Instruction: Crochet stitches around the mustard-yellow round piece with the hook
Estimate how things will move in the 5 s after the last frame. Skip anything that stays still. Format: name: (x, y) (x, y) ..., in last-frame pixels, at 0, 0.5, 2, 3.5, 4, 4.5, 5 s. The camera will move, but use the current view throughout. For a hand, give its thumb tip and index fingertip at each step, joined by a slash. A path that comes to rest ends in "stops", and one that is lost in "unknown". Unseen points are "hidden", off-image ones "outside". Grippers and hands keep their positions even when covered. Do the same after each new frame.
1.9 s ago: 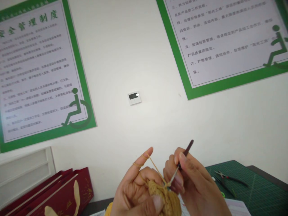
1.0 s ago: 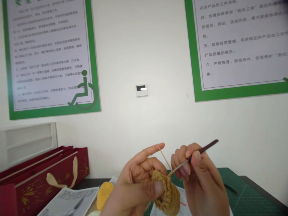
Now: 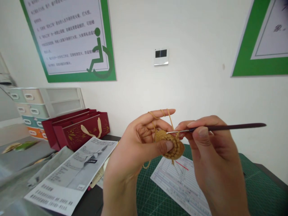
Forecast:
dark-handled crochet hook: (214, 128) (211, 124) (228, 124) (214, 121) (244, 128) (256, 145) (244, 127)
left hand: (180, 145)/(174, 111) (172, 144)/(172, 113) (173, 147)/(174, 113) (171, 142)/(170, 113) (172, 140)/(168, 112) (173, 140)/(169, 113) (176, 141)/(173, 112)
right hand: (197, 125)/(192, 128) (204, 122)/(197, 127) (204, 124)/(195, 128) (215, 119)/(202, 126) (213, 130)/(209, 131) (210, 140)/(217, 137) (220, 128)/(214, 129)

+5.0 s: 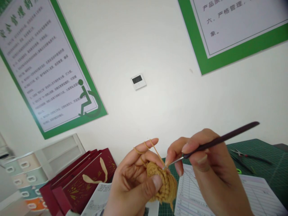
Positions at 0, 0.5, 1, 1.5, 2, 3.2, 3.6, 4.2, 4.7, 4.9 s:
dark-handled crochet hook: (209, 145) (212, 144) (220, 166) (174, 173) (213, 173) (202, 150) (198, 140) (218, 148) (219, 148) (223, 149)
mustard-yellow round crochet piece: (162, 183) (161, 182) (161, 183) (159, 179) (161, 173) (162, 177) (159, 178) stops
left hand: (164, 175)/(155, 141) (163, 173)/(155, 142) (164, 173)/(155, 141) (163, 171)/(150, 138) (164, 161)/(144, 131) (166, 171)/(152, 135) (164, 172)/(153, 138) (163, 172)/(154, 139) stops
right hand: (192, 151)/(188, 154) (194, 153)/(186, 156) (190, 169)/(183, 168) (179, 173)/(175, 182) (183, 162)/(180, 164) (180, 154)/(182, 152) (193, 146)/(187, 148) (195, 163)/(191, 161) stops

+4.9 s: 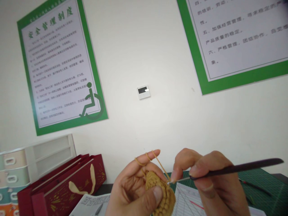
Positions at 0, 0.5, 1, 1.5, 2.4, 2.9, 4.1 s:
dark-handled crochet hook: (223, 171) (228, 198) (177, 187) (181, 185) (193, 158) (202, 168) (192, 164)
mustard-yellow round crochet piece: (161, 194) (161, 194) (163, 189) (166, 190) (162, 190) (165, 189) (161, 193)
left hand: (164, 187)/(157, 152) (166, 186)/(156, 152) (168, 180)/(155, 146) (171, 179)/(156, 144) (166, 179)/(156, 149) (166, 176)/(158, 146) (172, 182)/(157, 143)
right hand: (199, 179)/(195, 178) (197, 199)/(190, 195) (180, 186)/(175, 188) (184, 189)/(179, 185) (191, 154)/(186, 171) (184, 168)/(183, 168) (191, 167)/(181, 171)

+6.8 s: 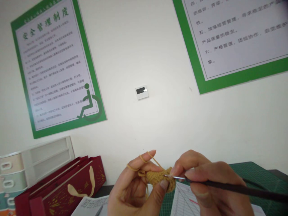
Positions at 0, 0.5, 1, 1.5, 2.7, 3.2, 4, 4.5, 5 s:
dark-handled crochet hook: (220, 186) (194, 184) (177, 183) (222, 176) (206, 184) (194, 163) (180, 160) (182, 162) (179, 161)
mustard-yellow round crochet piece: hidden hidden hidden (163, 179) (160, 188) (159, 195) (158, 183) (158, 181) (161, 183)

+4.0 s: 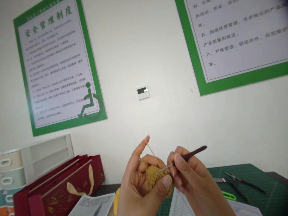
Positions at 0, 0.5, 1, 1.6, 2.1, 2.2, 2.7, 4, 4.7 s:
dark-handled crochet hook: (182, 159) (183, 161) (180, 161) (172, 172) (170, 169) (181, 181) (211, 170) (194, 164) (191, 161)
mustard-yellow round crochet piece: (160, 181) (160, 179) (163, 181) (160, 179) (160, 180) (166, 186) (171, 197) (168, 188) (169, 199)
left hand: (169, 174)/(149, 138) (163, 167)/(144, 139) (166, 170)/(146, 141) (169, 173)/(144, 140) (169, 177)/(148, 142) (173, 180)/(157, 145) (169, 191)/(156, 140) (171, 181)/(153, 142) (170, 191)/(167, 156)
right hand: (175, 151)/(176, 169) (174, 155)/(176, 169) (176, 152)/(178, 171) (174, 179)/(168, 185) (176, 178)/(170, 186) (182, 180)/(177, 192) (206, 170)/(198, 172) (183, 162)/(185, 170) (193, 151)/(192, 173)

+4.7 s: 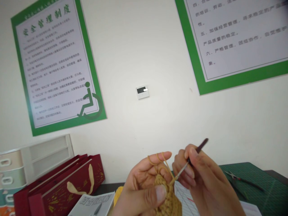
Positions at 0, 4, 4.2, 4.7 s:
dark-handled crochet hook: (190, 160) (201, 179) (200, 191) (189, 182)
left hand: (169, 189)/(166, 155) (168, 190)/(159, 155) (169, 190)/(163, 157) unknown
right hand: (192, 150)/(191, 172) (182, 183)/(182, 179) (180, 187)/(179, 184) (187, 181)/(191, 189)

